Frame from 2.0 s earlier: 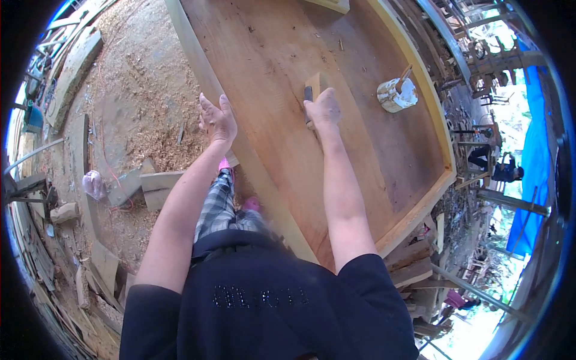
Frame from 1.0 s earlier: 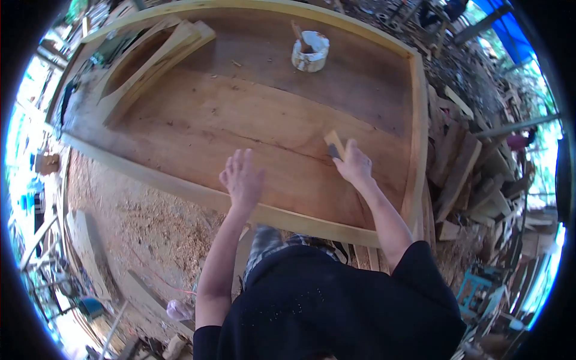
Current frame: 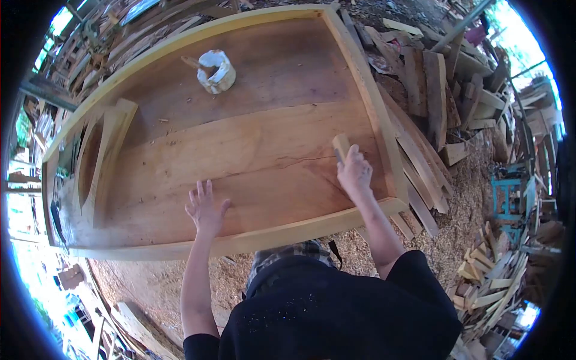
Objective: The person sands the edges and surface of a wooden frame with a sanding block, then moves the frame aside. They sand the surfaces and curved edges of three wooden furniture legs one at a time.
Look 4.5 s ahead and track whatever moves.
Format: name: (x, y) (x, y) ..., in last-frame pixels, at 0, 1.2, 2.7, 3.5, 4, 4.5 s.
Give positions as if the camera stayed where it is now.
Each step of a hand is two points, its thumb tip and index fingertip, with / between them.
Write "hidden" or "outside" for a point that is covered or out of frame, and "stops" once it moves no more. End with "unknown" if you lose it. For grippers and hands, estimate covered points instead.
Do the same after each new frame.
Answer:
wooden sanding block with gray sandpaper: (343, 150) (327, 112) (213, 129) (208, 123) (195, 119) (186, 161)
left hand: (229, 204)/(208, 183) (315, 192)/(314, 171) (196, 209)/(171, 195) (195, 209)/(171, 196) unknown
right hand: (341, 165)/(353, 155) (322, 120)/(335, 115) (210, 135)/(220, 124) (209, 134)/(217, 118) (195, 130)/(203, 113) (185, 168)/(192, 154)

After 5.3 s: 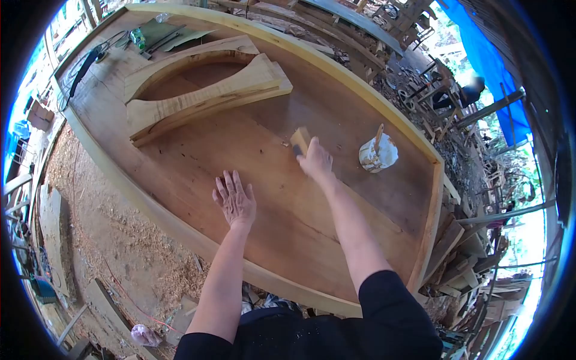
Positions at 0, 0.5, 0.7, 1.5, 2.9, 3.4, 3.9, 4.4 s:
wooden sanding block with gray sandpaper: (302, 145) (281, 164) (286, 132) (293, 200) (335, 166) (321, 224) (317, 231) (288, 168)
right hand: (300, 157)/(314, 144) (281, 173)/(295, 158) (283, 145)/(296, 129) (298, 213)/(307, 192) (335, 176)/(345, 163) (317, 230)/(332, 223) (311, 240)/(329, 224) (287, 180)/(300, 168)

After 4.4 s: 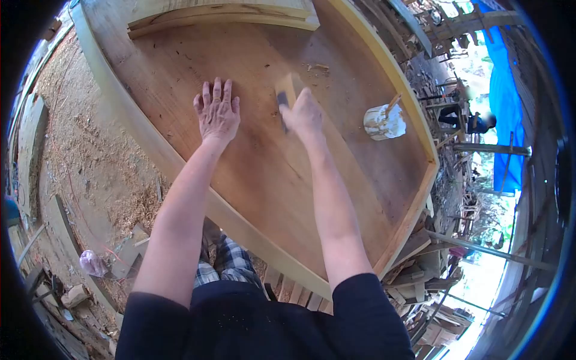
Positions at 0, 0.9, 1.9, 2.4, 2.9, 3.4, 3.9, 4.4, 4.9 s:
wooden sanding block with gray sandpaper: (290, 94) (348, 215) (358, 150) (346, 222) (350, 211) (348, 197) (355, 144) (357, 146) (359, 196)
left hand: (235, 99)/(227, 81) (318, 168)/(323, 147) (315, 155)/(316, 132) (311, 151)/(306, 128) (312, 149)/(309, 127) (308, 149)/(307, 129) (307, 148)/(302, 126) (309, 146)/(305, 125) unknown
right hand: (285, 106)/(303, 98) (341, 220)/(354, 217) (349, 158)/(363, 158) (340, 229)/(354, 228) (342, 213)/(357, 212) (345, 202)/(358, 201) (347, 153)/(359, 150) (350, 156)/(362, 153) (356, 204)/(366, 200)

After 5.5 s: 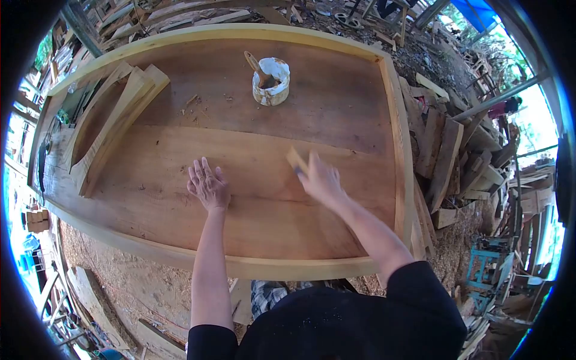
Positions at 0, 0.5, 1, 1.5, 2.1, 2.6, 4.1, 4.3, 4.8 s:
wooden sanding block with gray sandpaper: (299, 165) (303, 169) (322, 215) (377, 210) (379, 210) (378, 211) (375, 184) (375, 206) (374, 219)
left hand: (218, 169)/(202, 159) (216, 169)/(201, 159) (218, 171)/(204, 160) (309, 190)/(299, 169) (308, 220)/(292, 197) (326, 219)/(310, 194) (345, 241)/(341, 205) stops
right hand: (303, 174)/(312, 161) (303, 179)/(315, 167) (324, 221)/(335, 207) (372, 223)/(386, 215) (375, 223)/(387, 215) (373, 223)/(385, 214) (370, 192)/(382, 186) (371, 215)/(382, 209) (369, 230)/(380, 223)

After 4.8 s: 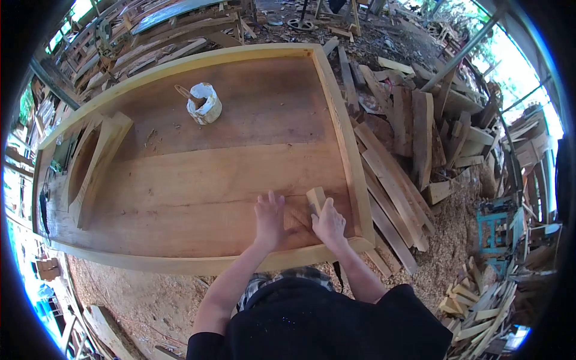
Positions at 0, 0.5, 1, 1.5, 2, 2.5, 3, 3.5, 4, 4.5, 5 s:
wooden sanding block with gray sandpaper: (318, 203) (307, 183) (294, 146) (292, 129) (290, 137) (284, 165) (273, 165) (274, 184) (291, 172) (304, 131) (295, 133)
left hand: (296, 229)/(280, 196) (296, 231)/(281, 197) (296, 231)/(281, 198) (294, 230)/(279, 198) (294, 231)/(280, 198) (291, 236)/(273, 199) (288, 234)/(263, 201) (283, 237)/(261, 201) unknown
right hand: (314, 215)/(326, 206) (306, 196)/(317, 183) (292, 156)/(302, 149) (288, 139)/(299, 133) (286, 143)/(298, 137) (281, 174)/(293, 166) (270, 170)/(281, 161) (274, 194)/(285, 181) (292, 184)/(302, 175) (302, 139)/(312, 132) (293, 143)/(304, 135)

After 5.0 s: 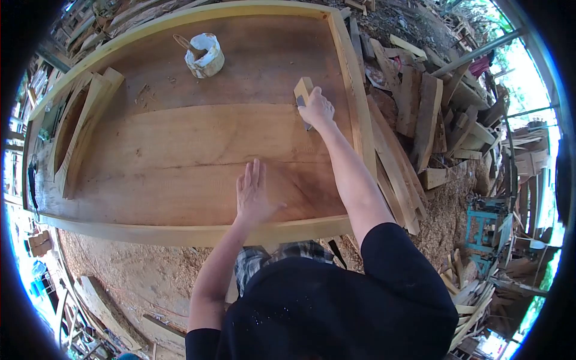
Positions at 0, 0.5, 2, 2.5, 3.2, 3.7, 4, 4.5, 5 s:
wooden sanding block with gray sandpaper: (305, 94) (272, 134) (279, 192) (278, 193) (281, 192) (282, 189) (220, 199) (73, 195) (115, 178)
left hand: (284, 206)/(261, 164) (267, 204)/(245, 172) (189, 216)/(178, 209) (194, 214)/(179, 207) (119, 175)/(104, 165) (128, 194)/(114, 178) (88, 216)/(73, 221) (81, 224)/(77, 235) (68, 223)/(59, 227)
right hand: (303, 105)/(315, 97) (275, 143)/(285, 131) (282, 204)/(288, 187) (282, 206)/(288, 185) (280, 207)/(291, 184) (279, 205)/(292, 183) (222, 212)/(228, 187) (78, 201)/(75, 190) (117, 189)/(120, 174)

